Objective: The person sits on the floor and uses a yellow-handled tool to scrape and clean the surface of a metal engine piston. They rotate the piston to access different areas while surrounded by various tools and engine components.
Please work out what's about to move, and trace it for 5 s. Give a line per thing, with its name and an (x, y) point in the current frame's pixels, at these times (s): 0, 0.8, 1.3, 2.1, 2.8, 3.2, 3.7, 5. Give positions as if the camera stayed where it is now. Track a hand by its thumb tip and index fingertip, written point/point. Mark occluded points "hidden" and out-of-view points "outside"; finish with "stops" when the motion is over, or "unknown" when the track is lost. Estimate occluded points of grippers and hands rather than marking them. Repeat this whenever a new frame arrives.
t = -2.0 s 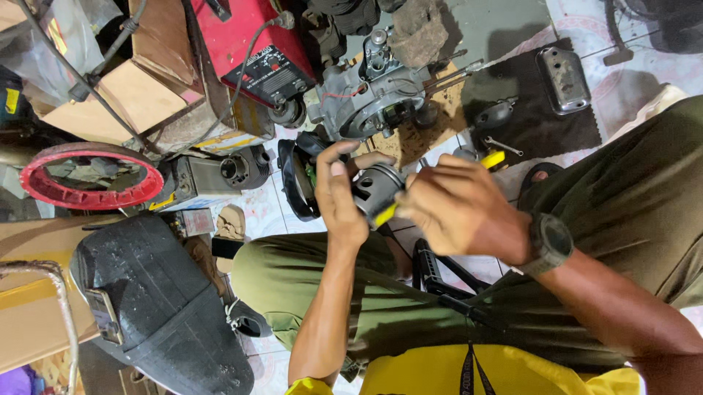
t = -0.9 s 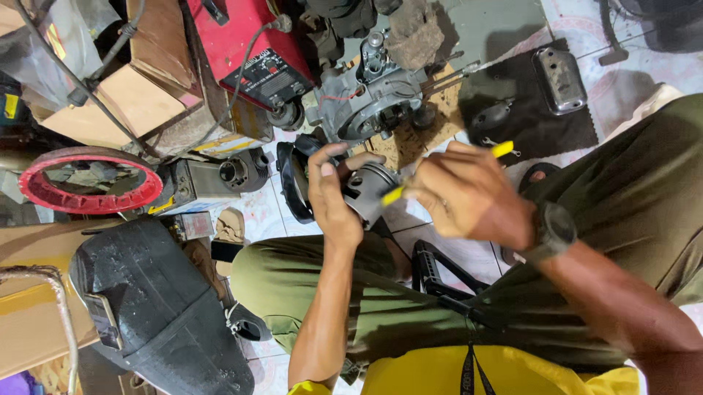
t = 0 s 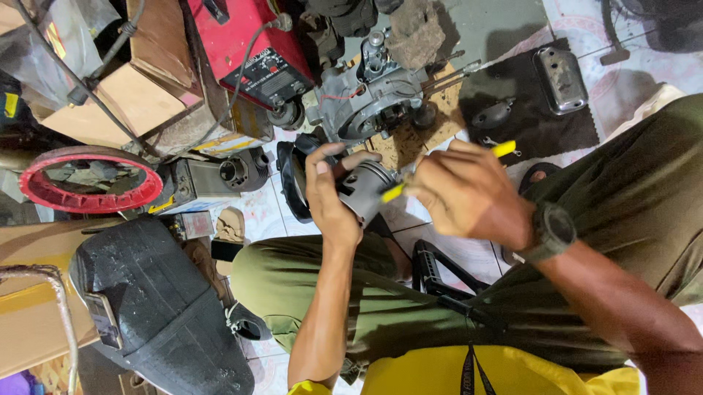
silver metal piston: (366, 191) (368, 191) (371, 189) (362, 188) (370, 185) (370, 185) (367, 181) (378, 173)
yellow-handled wire brush: (446, 172) (439, 182) (431, 191) (448, 167) (435, 182) (428, 186) (437, 179) (446, 168)
left hand: (318, 166)/(338, 146) (320, 166)/(342, 145) (327, 165)/(347, 147) (313, 165)/(333, 146) (322, 164)/(345, 151) (326, 163)/(352, 150) (317, 158)/(350, 150) (337, 157)/(381, 140)
right hand: (408, 187)/(426, 194) (398, 198)/(412, 205) (391, 212)/(409, 217) (411, 186)/(428, 186) (390, 197)/(407, 203) (386, 205)/(398, 207) (395, 193)/(410, 195) (405, 180)/(421, 182)

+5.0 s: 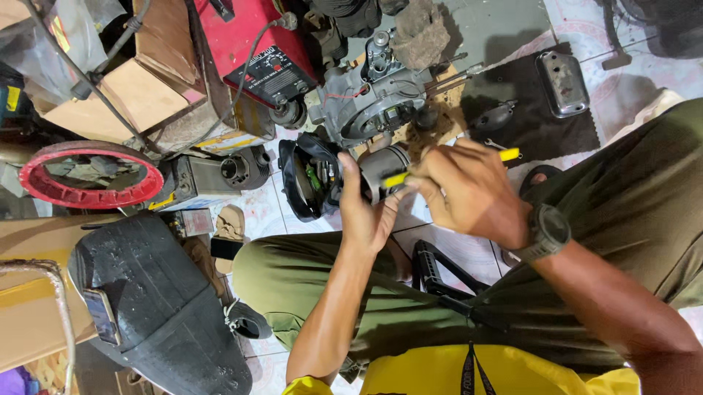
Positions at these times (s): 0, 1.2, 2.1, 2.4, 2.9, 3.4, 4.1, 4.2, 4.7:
silver metal piston: (381, 172) (380, 174) (376, 172) (373, 173) (373, 174) (366, 176) stops
yellow-handled wire brush: (450, 168) (444, 170) (446, 166) (446, 169) (440, 178) (443, 178) (441, 184) (444, 181) (447, 177)
left hand: (341, 155)/(385, 139) (338, 153)/(378, 148) (333, 153)/(376, 146) (330, 156)/(372, 141) (326, 162)/(370, 141) (323, 164)/(362, 141) (328, 172)/(359, 145) stops

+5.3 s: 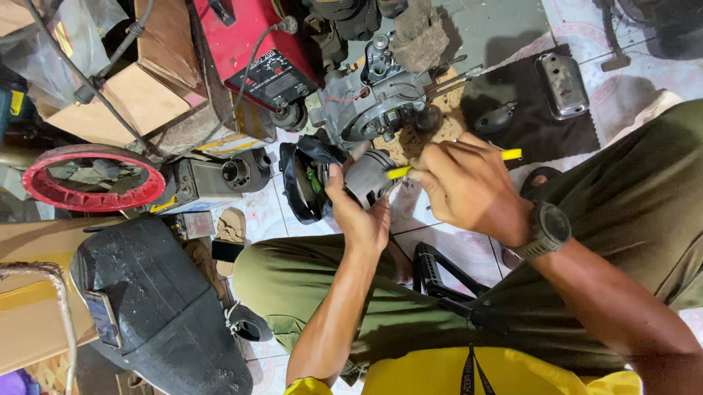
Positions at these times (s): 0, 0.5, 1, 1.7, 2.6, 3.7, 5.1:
silver metal piston: (369, 178) (382, 176) (384, 175) (383, 175) (381, 175) (382, 176) (379, 169)
yellow-handled wire brush: (453, 165) (448, 159) (440, 167) (445, 162) (447, 157) (444, 164) (458, 148)
left hand: (332, 165)/(363, 142) (347, 161)/(378, 145) (349, 162)/(378, 146) (345, 160)/(378, 146) (344, 158)/(373, 147) (344, 159)/(378, 148) (338, 153)/(373, 142)
right hand: (416, 170)/(430, 175) (406, 179)/(424, 180) (400, 189)/(419, 192) (407, 181)/(421, 184) (411, 178)/(427, 179) (406, 180)/(418, 187) (428, 154)/(433, 164)

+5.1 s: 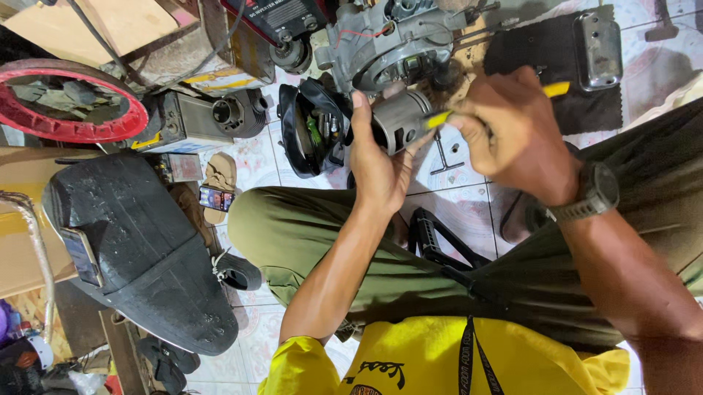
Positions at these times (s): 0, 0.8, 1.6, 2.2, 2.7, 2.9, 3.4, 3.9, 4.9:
silver metal piston: (401, 121) (397, 124) (396, 126) (399, 125) (394, 127) (386, 126) (379, 115) (394, 115) (404, 127)
yellow-handled wire brush: (497, 105) (496, 107) (476, 125) (480, 122) (479, 129) (522, 101) (512, 98) (512, 98) (495, 111)
left hand: (357, 97)/(396, 89) (356, 100)/(402, 91) (355, 103)/(399, 94) (359, 102)/(402, 97) (354, 96)/(405, 99) (337, 90)/(389, 97) (338, 94)/(386, 98) (361, 103)/(385, 79) (357, 113)/(380, 90)
right hand: (461, 109)/(463, 122) (453, 116)/(473, 128) (439, 137)/(442, 149) (441, 132)/(438, 147) (425, 144)/(444, 150) (462, 105)/(478, 111) (485, 89)/(484, 83) (477, 98)/(483, 87) (446, 125)/(462, 126)

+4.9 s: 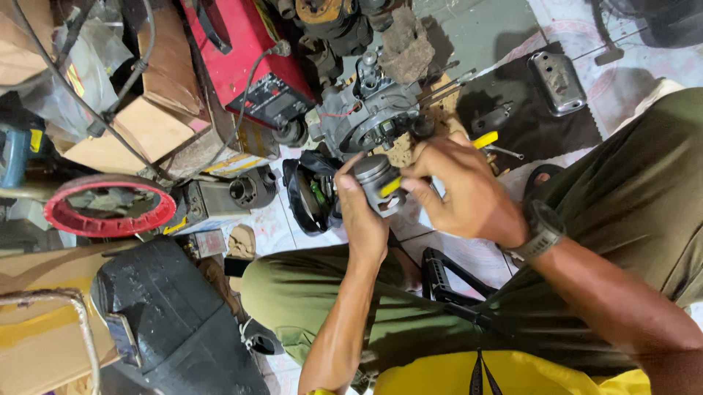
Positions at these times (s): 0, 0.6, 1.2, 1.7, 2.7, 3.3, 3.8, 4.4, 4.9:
silver metal piston: (379, 184) (377, 186) (375, 187) (375, 189) (364, 189) stops
left hand: (335, 181)/(353, 158) (335, 186)/(352, 158) (333, 185)/(358, 156) (330, 186)/(359, 158) (320, 182)/(352, 156) (322, 182)/(353, 152) (319, 183)/(351, 154) (319, 177)/(357, 151) (321, 176)/(357, 159)

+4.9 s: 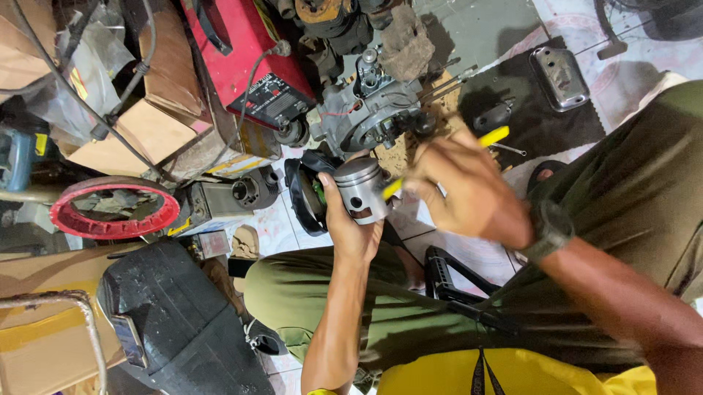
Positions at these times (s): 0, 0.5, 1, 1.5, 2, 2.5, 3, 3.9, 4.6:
yellow-handled wire brush: (444, 163) (433, 180) (433, 185) (441, 173) (430, 194) (432, 189) (435, 177) (427, 178) (428, 176)
left hand: (322, 175)/(358, 157) (322, 174)/(360, 162) (318, 173)/(362, 160) (327, 170)/(365, 157) (325, 167)/(360, 166) (331, 171)/(361, 159) (332, 172)/(357, 159) (325, 177)/(346, 156) (322, 179)/(339, 155)
right hand: (405, 183)/(423, 184) (393, 205)/(414, 208) (395, 211)/(413, 213) (402, 192)/(418, 193) (392, 215)/(407, 217) (393, 208)/(408, 212) (399, 196)/(416, 195) (395, 193)/(408, 193) (395, 192)/(412, 193)

